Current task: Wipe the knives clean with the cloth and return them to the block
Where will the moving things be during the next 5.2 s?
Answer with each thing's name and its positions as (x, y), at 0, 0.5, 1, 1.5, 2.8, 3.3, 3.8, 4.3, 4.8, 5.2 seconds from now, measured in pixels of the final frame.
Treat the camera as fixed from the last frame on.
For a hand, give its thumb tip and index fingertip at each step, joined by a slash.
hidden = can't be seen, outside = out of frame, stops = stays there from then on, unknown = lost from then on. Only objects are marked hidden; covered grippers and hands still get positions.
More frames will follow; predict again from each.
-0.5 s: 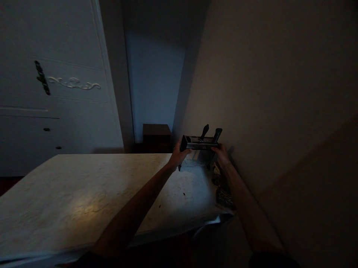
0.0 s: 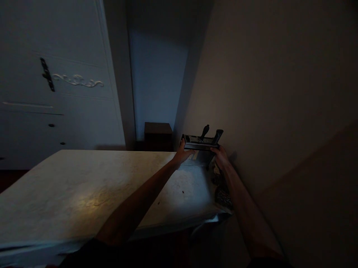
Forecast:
black and steel knife block: (199, 151) (169, 149) (77, 150) (43, 154) (53, 152) stops
patterned grey and white cloth: (222, 191) (222, 191) (222, 191) (222, 191) (222, 191) (222, 191) (209, 182) (121, 179) (101, 176) (103, 176)
cleaver with dark handle: (216, 139) (192, 131) (94, 126) (54, 131) (67, 129) (63, 129) stops
right hand: (211, 147)/(212, 145) (186, 147)/(188, 139) (92, 150)/(98, 138) (53, 154)/(61, 141) (76, 167)/(90, 148) (183, 176)/(189, 163) (206, 180)/(215, 175) (127, 178)/(136, 171) (116, 179)/(125, 166) (139, 176)/(143, 169)

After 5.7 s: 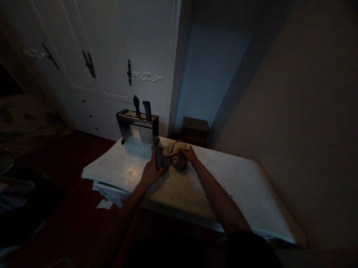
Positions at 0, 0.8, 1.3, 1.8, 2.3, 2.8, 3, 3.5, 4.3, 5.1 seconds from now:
patterned grey and white cloth: (173, 155) (171, 154) (167, 150) (165, 158) (161, 145) (168, 148) (173, 151) (175, 155) (188, 161) (187, 161)
left hand: (162, 167)/(154, 151) (155, 161)/(155, 158) (172, 162)/(156, 144) (161, 151)/(160, 142) (155, 130)/(147, 126) (161, 135)/(155, 132) (169, 150)/(166, 146) (174, 166)/(172, 156) (176, 149)/(173, 142) (151, 113)/(144, 105)

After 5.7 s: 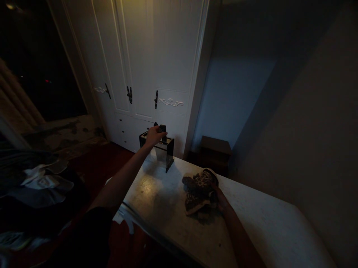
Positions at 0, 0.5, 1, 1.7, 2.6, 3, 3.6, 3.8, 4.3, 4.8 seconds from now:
patterned grey and white cloth: (200, 192) (200, 192) (201, 191) (222, 190) (231, 202) (230, 181) (227, 187) (228, 189) (235, 195) (224, 198)
cleaver with dark handle: (163, 133) (161, 124) (185, 132) (219, 174) (214, 174) (215, 176) (223, 172) (214, 183) (218, 180) (219, 175)
left hand: (167, 133)/(164, 132) (166, 110)/(163, 106) (184, 124)/(177, 118) (206, 181)/(207, 173) (206, 177)/(206, 186) (207, 180)/(207, 190) (210, 181)/(206, 191) (211, 188)/(207, 193) (210, 189)/(205, 191) (210, 185)/(205, 190)
right hand: (208, 183)/(203, 183) (208, 183)/(203, 183) (209, 183)/(204, 184) (240, 186)/(227, 181) (243, 192)/(244, 182) (234, 188)/(240, 172) (217, 192)/(215, 175) (223, 191)/(224, 174) (242, 190)/(246, 181) (228, 189)/(228, 187)

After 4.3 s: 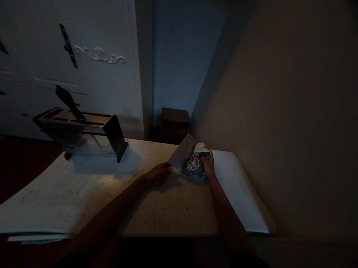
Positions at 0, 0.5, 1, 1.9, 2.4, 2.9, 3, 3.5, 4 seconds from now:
patterned grey and white cloth: (195, 162) (187, 170) (182, 176) (206, 161) (199, 164) (194, 164) (196, 165) (190, 161) (185, 160)
cleaver with dark handle: (180, 155) (180, 149) (181, 150) (178, 160) (177, 165) (175, 160) (175, 159) (174, 154) (168, 163)
left hand: (173, 168)/(168, 169) (172, 164)/(168, 169) (170, 164)/(169, 172) (166, 169)/(158, 172) (165, 174)/(156, 176) (164, 167)/(155, 171) (163, 167)/(156, 170) (168, 166)/(160, 169) (169, 172)/(165, 173)
right hand: (201, 156)/(203, 147) (190, 160)/(189, 158) (183, 165)/(184, 160) (215, 154)/(214, 153) (202, 161)/(205, 151) (199, 158)/(202, 150) (200, 158)/(204, 150) (186, 166)/(196, 151) (175, 168)/(174, 155)

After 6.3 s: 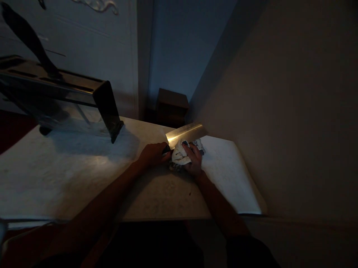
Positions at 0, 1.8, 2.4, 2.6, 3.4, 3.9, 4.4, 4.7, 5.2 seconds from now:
patterned grey and white cloth: (183, 154) hidden (190, 148) (189, 152) (191, 151) (206, 151) (198, 151) (194, 153) (195, 154)

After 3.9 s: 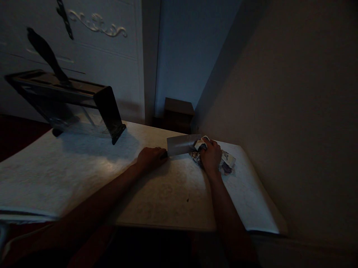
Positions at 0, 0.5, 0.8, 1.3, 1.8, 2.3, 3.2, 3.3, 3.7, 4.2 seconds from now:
patterned grey and white cloth: (207, 154) (197, 153) (193, 155) (193, 156) (198, 157) (197, 157) (189, 155) (188, 155) (190, 156) (200, 157)
cleaver with dark handle: (180, 145) (177, 141) (175, 140) (177, 138) (180, 139) (179, 138) (179, 139) (181, 138) (185, 141) (182, 147)
left hand: (166, 157)/(163, 154) (167, 155)/(163, 155) (168, 156)/(164, 155) (168, 156)/(165, 154) (168, 156)/(166, 153) (167, 155)/(166, 153) (169, 155)/(166, 153) (170, 155)/(167, 153) (169, 158)/(172, 153) (172, 161)/(172, 156)
right hand: (205, 149)/(203, 139) (200, 149)/(202, 137) (184, 151)/(185, 142) (174, 151)/(179, 141) (175, 151)/(176, 145) (178, 157)/(170, 150) (184, 149)/(183, 142) (183, 149)/(181, 143) (180, 149)/(179, 144) (195, 141)/(196, 139)

